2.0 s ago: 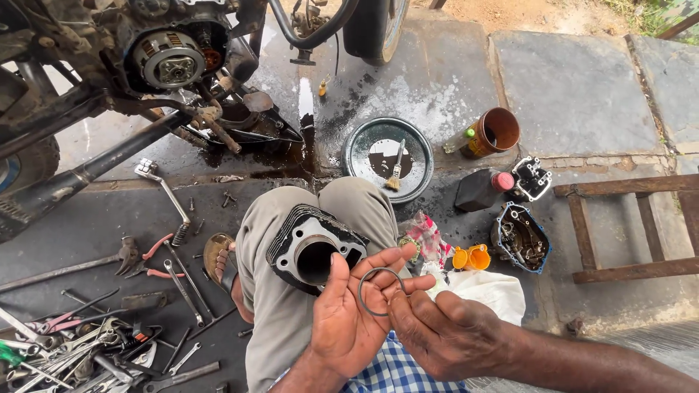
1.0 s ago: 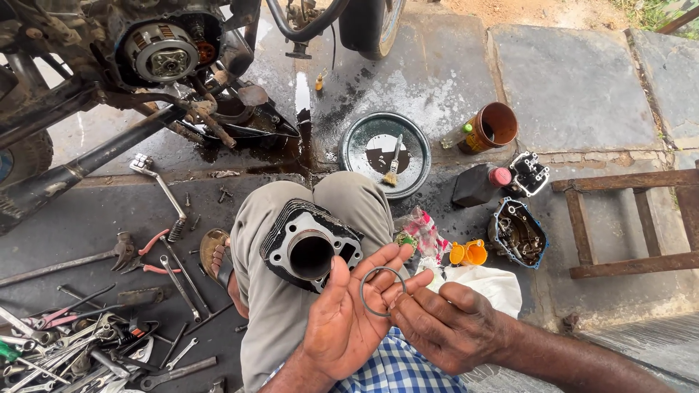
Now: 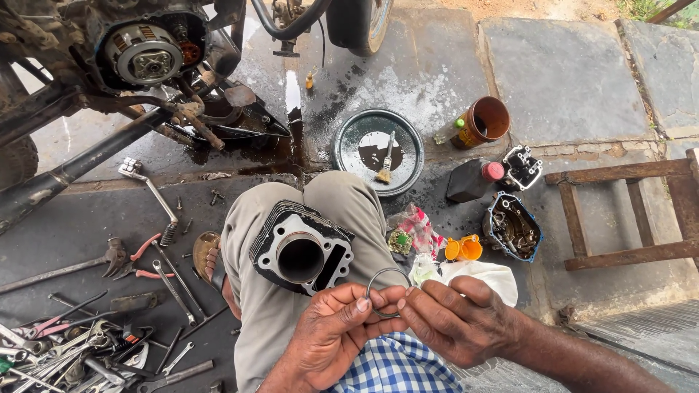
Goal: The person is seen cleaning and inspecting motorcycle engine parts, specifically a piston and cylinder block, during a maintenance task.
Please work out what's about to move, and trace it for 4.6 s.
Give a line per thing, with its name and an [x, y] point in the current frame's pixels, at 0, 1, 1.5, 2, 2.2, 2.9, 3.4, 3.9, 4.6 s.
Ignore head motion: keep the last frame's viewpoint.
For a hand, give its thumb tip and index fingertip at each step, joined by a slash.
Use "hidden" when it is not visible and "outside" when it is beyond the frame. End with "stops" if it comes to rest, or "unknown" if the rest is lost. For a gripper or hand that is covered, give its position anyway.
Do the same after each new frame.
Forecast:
dark metal piston rings: [389, 291] [390, 281] [392, 226] [389, 219] [387, 217] [371, 191] [368, 186] [372, 189] [373, 195]
left hand: [363, 297]/[378, 301] [364, 284]/[387, 280] [364, 229]/[384, 227] [366, 218]/[384, 220] [367, 214]/[388, 219] [344, 188]/[359, 195] [341, 183]/[357, 190] [349, 187]/[365, 192] [351, 195]/[367, 192]
right hand: [408, 324]/[404, 304] [413, 276]/[404, 263] [420, 223]/[413, 213] [417, 211]/[410, 205] [413, 210]/[407, 204] [405, 187]/[400, 183] [408, 185]/[401, 182] [398, 180]/[395, 177] [397, 188]/[388, 177]

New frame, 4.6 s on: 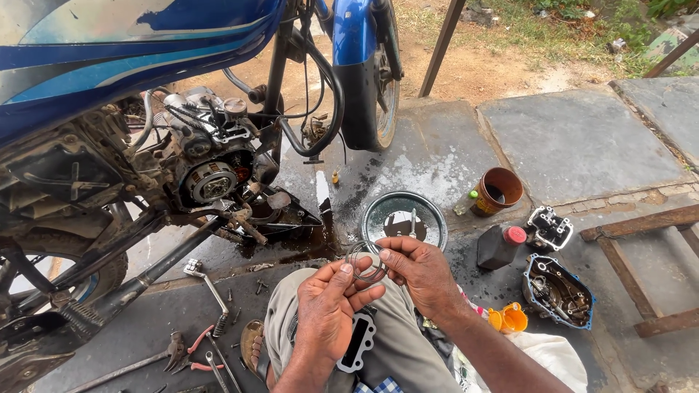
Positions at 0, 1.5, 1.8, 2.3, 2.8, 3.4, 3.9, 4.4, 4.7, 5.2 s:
dark metal piston rings: [366, 262] [367, 263] [367, 263] [363, 259] [368, 262] [387, 276] [391, 281] stops
thin silver piston ring: hidden [397, 233] [398, 233] [398, 234] [395, 252] hidden hidden hidden hidden hidden
left hand: [345, 265]/[359, 261] [344, 270]/[359, 269] [346, 272]/[359, 270] [343, 271]/[356, 269] [349, 274]/[362, 271] [374, 295]/[386, 282] [386, 303]/[392, 287] stops
right hand: [385, 253]/[378, 246] [421, 236]/[415, 233] [421, 237]/[415, 234] [421, 238]/[417, 236] [419, 251]/[411, 246] [400, 266]/[395, 253] [398, 265]/[396, 253] stops

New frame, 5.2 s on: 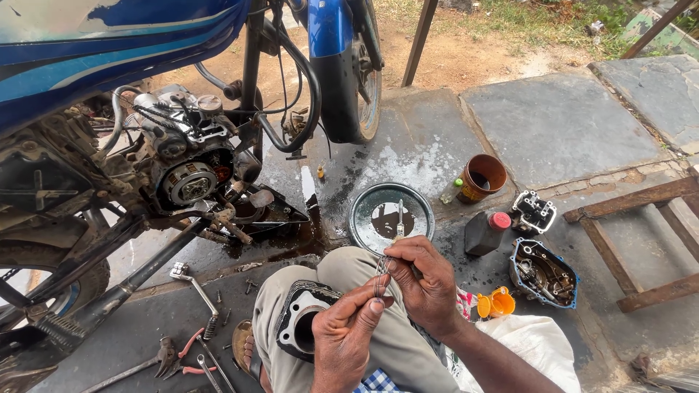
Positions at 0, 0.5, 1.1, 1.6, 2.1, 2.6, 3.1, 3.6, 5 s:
dark metal piston rings: [383, 277] [392, 278] [402, 277] [399, 284] [395, 292] [381, 284] stops
left hand: [379, 302]/[384, 286] [384, 305]/[386, 289] [393, 307]/[396, 292] [396, 315]/[399, 302] [391, 318]/[394, 305] [379, 307]/[385, 292] [380, 301]/[389, 286] [378, 300]/[388, 286] [372, 298]/[388, 286]
right hand: [389, 262]/[387, 254] [393, 263]/[394, 256] [400, 258]/[397, 252] [405, 263]/[399, 255] [405, 272]/[399, 261] [390, 267]/[389, 259] stops

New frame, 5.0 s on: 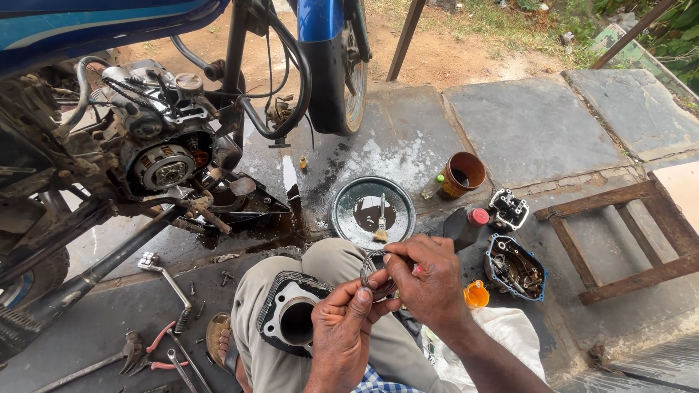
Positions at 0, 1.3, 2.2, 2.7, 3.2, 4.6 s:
dark metal piston rings: [377, 275] [376, 273] [376, 275] [379, 277] [401, 269] [410, 290]
left hand: [364, 288]/[379, 276] [372, 294]/[377, 278] [370, 291]/[379, 276] [378, 296]/[381, 279] [404, 304]/[391, 279] [394, 289]/[400, 294]
right hand: [388, 259]/[387, 251] [380, 261]/[375, 250] [380, 262]/[376, 255] [380, 263]/[376, 256] [392, 257]/[383, 258] [427, 271]/[406, 264]

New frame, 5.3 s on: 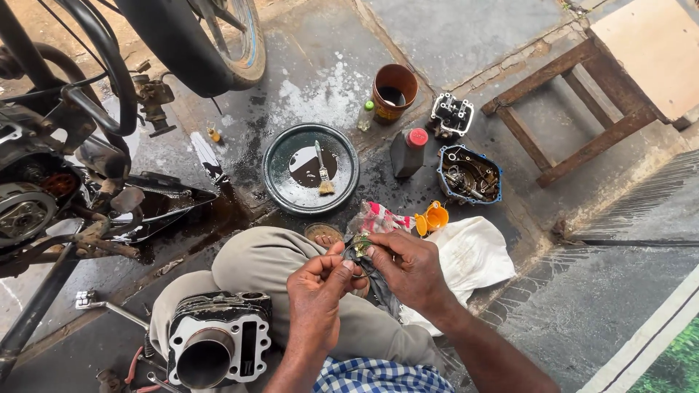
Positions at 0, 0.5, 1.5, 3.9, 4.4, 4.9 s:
dark metal piston rings: [362, 257] [348, 261] [329, 275] [425, 251] [443, 272] [443, 272]
right hand: [370, 251]/[369, 239] [370, 245]/[368, 234] [369, 246]/[369, 240] [434, 257]/[436, 256] [443, 258]/[444, 259] [456, 218]/[451, 214]

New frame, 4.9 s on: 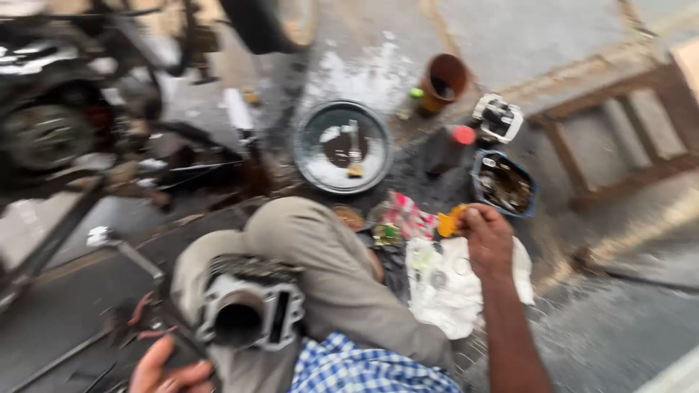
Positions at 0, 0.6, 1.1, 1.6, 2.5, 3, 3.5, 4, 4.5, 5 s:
thin silver piston ring: [453, 222] [272, 310] [424, 240] [393, 237] [430, 231] [436, 260] [386, 256] [380, 235] [385, 235] [396, 233]
right hand: [466, 219]/[461, 215] [288, 295]/[282, 294] [428, 227]/[425, 229] [405, 225]/[401, 226] [443, 221]/[439, 219] [443, 247]/[441, 248] [389, 244]/[389, 245] [386, 221]/[385, 222] [394, 218]/[391, 218] [402, 215]/[400, 216]

